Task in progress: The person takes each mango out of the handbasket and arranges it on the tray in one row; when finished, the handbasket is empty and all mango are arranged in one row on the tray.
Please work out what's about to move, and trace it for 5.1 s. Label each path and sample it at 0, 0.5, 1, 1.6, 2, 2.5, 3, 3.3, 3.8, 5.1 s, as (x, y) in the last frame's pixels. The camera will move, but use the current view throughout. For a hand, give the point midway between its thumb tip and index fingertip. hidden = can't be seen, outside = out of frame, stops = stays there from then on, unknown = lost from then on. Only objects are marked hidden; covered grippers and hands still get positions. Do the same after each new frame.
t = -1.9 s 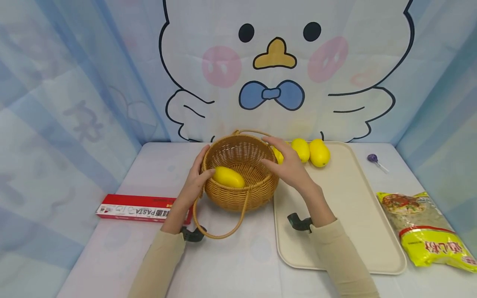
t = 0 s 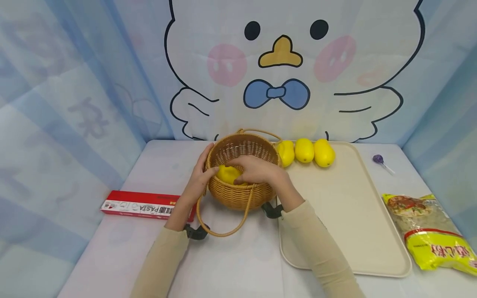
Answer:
yellow mango: (230, 175) (230, 174) (227, 173) (229, 173) (232, 172) (227, 177) (227, 177) (227, 178) (226, 172) (226, 159)
right hand: (231, 173) (235, 178) (230, 176) (231, 174) (235, 172) (232, 173) (231, 176) (231, 176) (227, 171) (229, 156)

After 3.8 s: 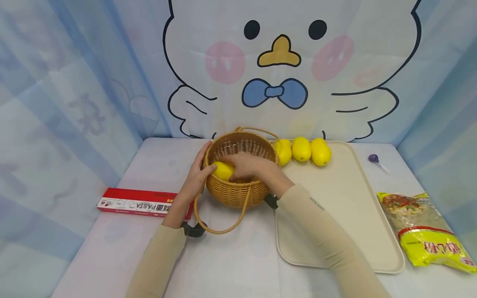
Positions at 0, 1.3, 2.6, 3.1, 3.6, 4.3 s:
yellow mango: (224, 171) (225, 157) (259, 140) (282, 135) (301, 133) (328, 133)
right hand: (225, 170) (227, 155) (263, 140) (286, 135) (305, 132) (332, 132)

